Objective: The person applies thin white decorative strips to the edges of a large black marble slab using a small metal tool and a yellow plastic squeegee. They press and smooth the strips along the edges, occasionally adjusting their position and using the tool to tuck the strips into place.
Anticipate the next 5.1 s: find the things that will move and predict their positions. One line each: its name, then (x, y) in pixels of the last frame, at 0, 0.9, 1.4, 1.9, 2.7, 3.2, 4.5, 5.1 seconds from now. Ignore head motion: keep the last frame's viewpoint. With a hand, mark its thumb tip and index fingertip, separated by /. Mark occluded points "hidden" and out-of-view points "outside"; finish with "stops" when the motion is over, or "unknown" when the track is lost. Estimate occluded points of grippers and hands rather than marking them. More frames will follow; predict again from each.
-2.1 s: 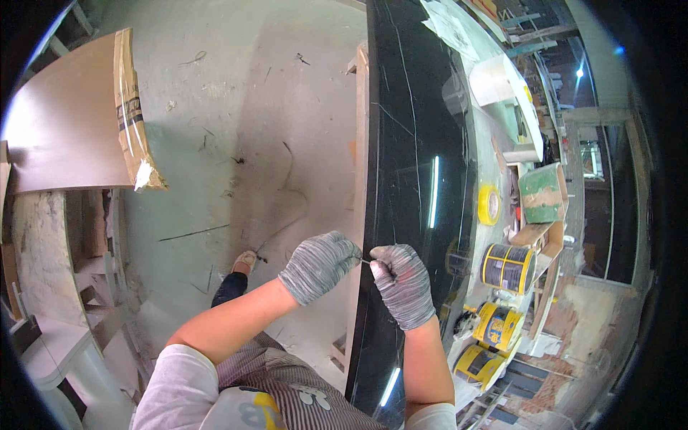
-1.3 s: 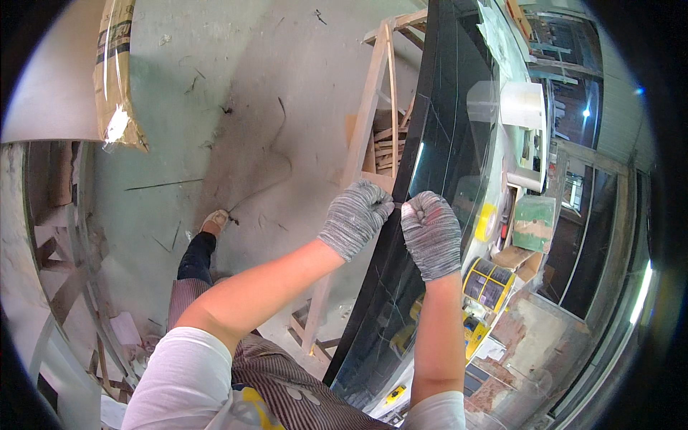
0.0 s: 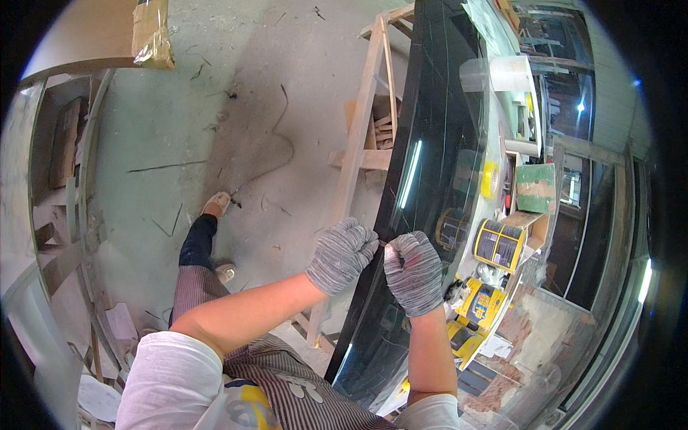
small metal blade: (383, 244) (352, 327) (339, 355) (338, 359) (319, 400) (311, 418) (332, 374) (341, 311)
left hand: (374, 244)/(371, 238) (345, 324)/(343, 321) (331, 351)/(331, 348) (330, 354)/(331, 352) (313, 395)/(313, 394) (307, 413)/(306, 411) (318, 376)/(312, 369) (332, 309)/(321, 311)
right hand: (390, 246)/(393, 246) (359, 334)/(362, 333) (345, 363)/(348, 362) (343, 367)/(347, 365) (324, 407)/(326, 407) (314, 424)/(316, 423) (342, 378)/(345, 374) (352, 313)/(354, 309)

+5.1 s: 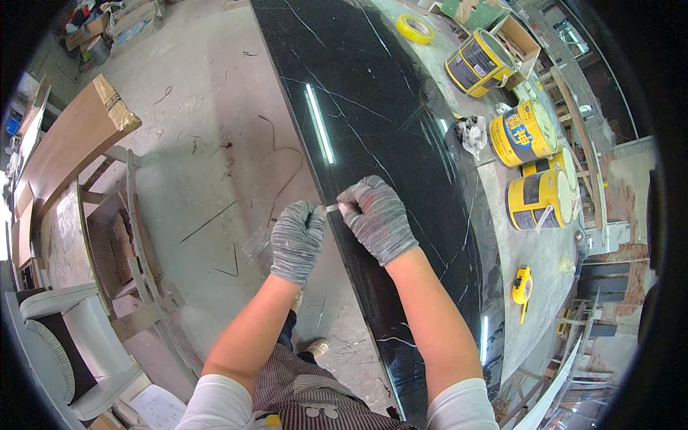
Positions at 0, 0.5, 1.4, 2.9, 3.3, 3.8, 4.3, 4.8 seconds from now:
small metal blade: (332, 207) (329, 211) (336, 214) (351, 256) (348, 263) (358, 285) (370, 314) (367, 305)
left hand: (320, 209)/(312, 218) (317, 213)/(308, 220) (324, 219)/(314, 229) (340, 260)/(331, 266) (338, 266)/(329, 272) (345, 286)/(338, 291) (358, 315)/(352, 319) (356, 310)/(351, 314)
right hand: (345, 204)/(345, 199) (338, 207)/(340, 203) (345, 214)/(347, 209) (361, 257)/(363, 252) (359, 262)/(360, 257) (369, 286)/(369, 282) (381, 313)/(383, 311) (378, 306)/(379, 302)

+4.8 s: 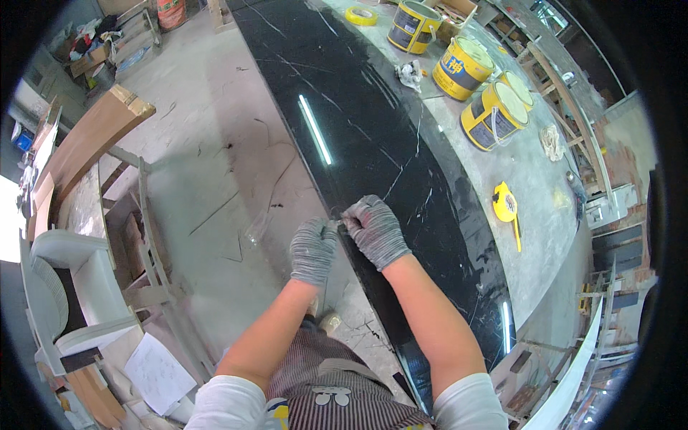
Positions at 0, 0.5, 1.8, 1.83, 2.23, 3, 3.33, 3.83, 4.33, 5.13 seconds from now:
small metal blade: (339, 223) (345, 238) (368, 284) (369, 286) (377, 301) (392, 331) (372, 286) (388, 319) (399, 343) (411, 374)
left hand: (330, 230)/(326, 235) (337, 241)/(330, 248) (356, 288)/(351, 291) (357, 289)/(352, 292) (366, 305)/(361, 307) (380, 334)/(375, 334) (361, 291)/(356, 290) (379, 324)/(373, 325) (391, 345)/(384, 346) (402, 375)/(397, 376)
right hand: (349, 221)/(349, 217) (355, 235)/(357, 232) (378, 282)/(378, 280) (378, 284)/(379, 282) (386, 302)/(386, 298) (400, 331)/(400, 327) (381, 287)/(381, 282) (396, 320)/(396, 316) (405, 343)/(406, 340) (418, 375)/(420, 374)

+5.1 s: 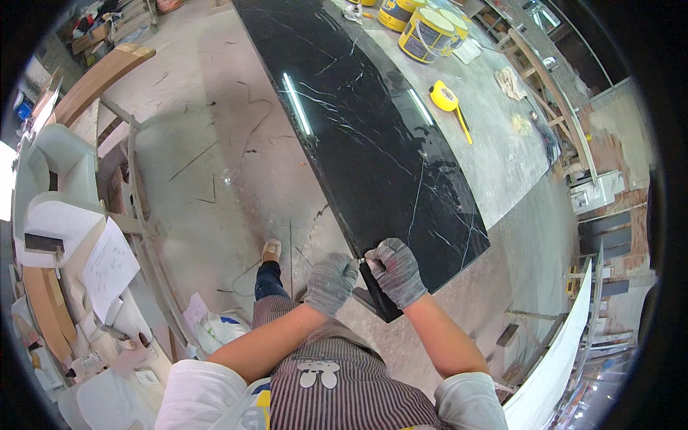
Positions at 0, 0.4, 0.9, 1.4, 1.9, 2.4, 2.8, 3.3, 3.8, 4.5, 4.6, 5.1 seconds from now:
small metal blade: (362, 260) (369, 282) (383, 308) (383, 312) (387, 315) (410, 313) (408, 288) (390, 262) (324, 180) (316, 154) (319, 158) (343, 205)
left hand: (352, 264)/(347, 266) (361, 288)/(357, 287) (374, 315)/(368, 313) (374, 307)/(367, 298) (391, 297)/(382, 292) (283, 188)/(276, 179) (187, 220)/(180, 216) (209, 209)/(202, 203) (318, 191)/(316, 185) (318, 160)/(313, 160) (320, 164)/(315, 164) (346, 212)/(339, 208)
right hand: (370, 260)/(371, 258) (378, 282)/(380, 280) (392, 305)/(391, 301) (397, 314)/(396, 308) (397, 320)/(396, 316) (419, 321)/(415, 322) (420, 301)/(420, 299) (400, 276)/(404, 266) (330, 170)/(328, 161) (313, 147)/(325, 148) (315, 150)/(327, 150) (344, 202)/(352, 200)

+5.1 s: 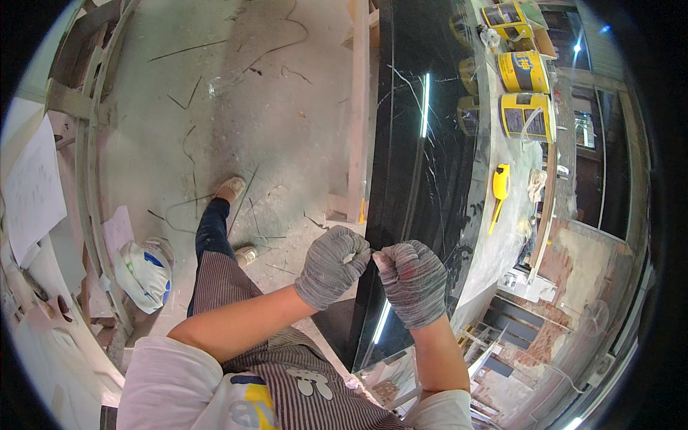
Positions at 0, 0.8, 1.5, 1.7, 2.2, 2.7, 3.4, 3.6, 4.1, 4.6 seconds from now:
small metal blade: (372, 250) (362, 311) (355, 334) (352, 345) (362, 399) (340, 396) (385, 346) (420, 316) (430, 298) (428, 299)
left hand: (366, 254)/(363, 247) (353, 310)/(352, 304) (346, 336)/(348, 327) (343, 344)/(346, 337) (276, 299)/(280, 288) (329, 394)/(333, 379) (391, 344)/(397, 338) (427, 312)/(436, 307) (433, 297)/(436, 295) (435, 298)/(436, 296)
right hand: (380, 256)/(388, 256) (368, 319)/(375, 318) (358, 345)/(366, 345) (357, 353)/(363, 355) (355, 396)/(367, 394) (344, 400)/(347, 394) (380, 351)/(376, 348) (416, 323)/(409, 320) (430, 300)/(423, 298) (424, 299)/(419, 299)

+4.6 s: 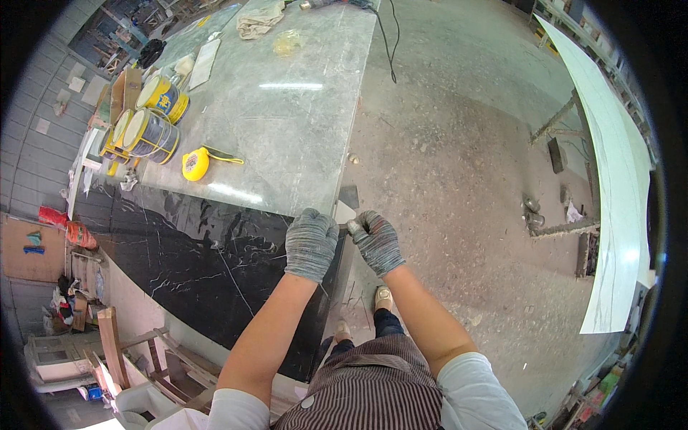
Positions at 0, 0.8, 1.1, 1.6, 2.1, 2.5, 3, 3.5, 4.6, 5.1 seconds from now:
small metal blade: (343, 226) (342, 237) (337, 251) (334, 277) (327, 301) (322, 325) (318, 350) (316, 365) stops
left hand: (332, 225)/(327, 225) (332, 237)/(326, 236) (329, 250)/(323, 250) (325, 273)/(317, 273) (318, 301)/(311, 301) (314, 325)/(307, 323) (309, 347)/(303, 346) (307, 356)/(303, 355) stops
right hand: (349, 225)/(353, 227) (347, 236)/(352, 239) (343, 252)/(348, 252) (338, 275)/(345, 274) (332, 302)/(340, 300) (327, 326)/(333, 327) (322, 354)/(327, 351) (319, 373)/(323, 366) stops

